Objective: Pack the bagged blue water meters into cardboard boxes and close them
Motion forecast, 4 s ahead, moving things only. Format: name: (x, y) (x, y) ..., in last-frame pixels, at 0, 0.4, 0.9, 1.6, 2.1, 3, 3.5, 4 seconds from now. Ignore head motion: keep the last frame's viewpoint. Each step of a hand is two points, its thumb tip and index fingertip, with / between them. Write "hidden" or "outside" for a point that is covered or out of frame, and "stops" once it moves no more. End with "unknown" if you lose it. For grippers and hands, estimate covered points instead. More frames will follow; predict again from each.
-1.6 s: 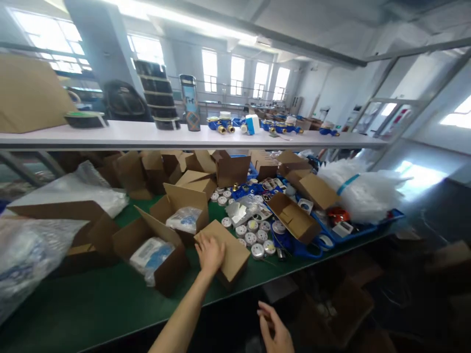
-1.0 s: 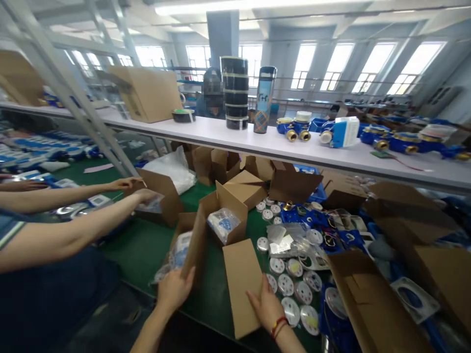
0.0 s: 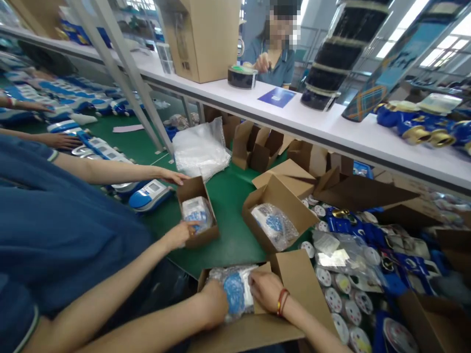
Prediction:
cardboard meter box: (235, 309) (240, 308) (239, 291) (245, 298) (245, 304) (239, 286) stops
cardboard meter box: (197, 211) (197, 211) (197, 211) (197, 211) (197, 211) (228, 232) (228, 242) (233, 243)
bagged blue water meter: (197, 215) (197, 215) (197, 215) (197, 215) (197, 215) (229, 228) (226, 226) (235, 227)
left hand: (226, 305)/(220, 306) (234, 303)/(241, 309) (216, 292)/(201, 269) (229, 288)/(228, 268) (230, 295)/(230, 277) (217, 257)/(217, 266) (194, 235)/(200, 237) (216, 255)/(211, 255)
right hand: (258, 290)/(255, 288) (277, 308)/(257, 305) (262, 290)/(275, 260) (256, 294)/(259, 259) (258, 298)/(257, 273) (258, 205)/(254, 198) (259, 215)/(252, 213) (254, 225)/(255, 228)

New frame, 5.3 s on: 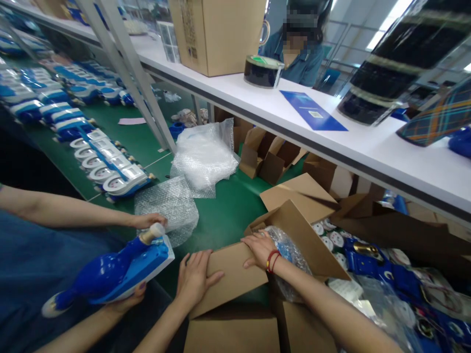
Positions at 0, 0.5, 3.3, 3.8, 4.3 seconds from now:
cardboard meter box: (230, 277) (229, 279) (249, 305) stops
cardboard meter box: (298, 247) (298, 247) outside outside outside
bagged blue water meter: (287, 257) (287, 257) outside outside hidden
left hand: (219, 273)/(212, 253) (219, 274)/(211, 258) outside outside outside/(227, 334)
right hand: (244, 274)/(240, 243) (243, 279)/(244, 249) outside outside outside

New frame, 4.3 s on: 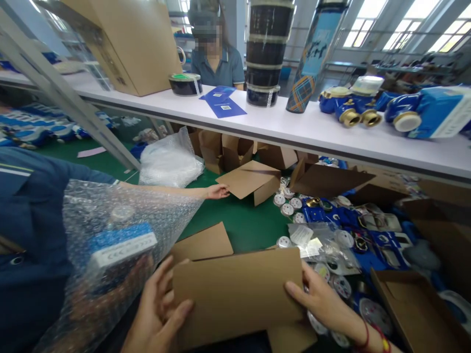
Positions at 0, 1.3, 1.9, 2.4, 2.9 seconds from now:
cardboard meter box: (238, 296) (245, 278) (243, 292) (248, 306) (247, 227)
left hand: (180, 299)/(167, 261) (219, 281)/(221, 263) (229, 291)/(229, 252) (226, 312)/(224, 261) (235, 222)/(237, 215)
right hand: (291, 288)/(282, 260) (271, 279)/(265, 247) (268, 275)/(265, 241) (260, 332)/(265, 299) (263, 226)/(278, 205)

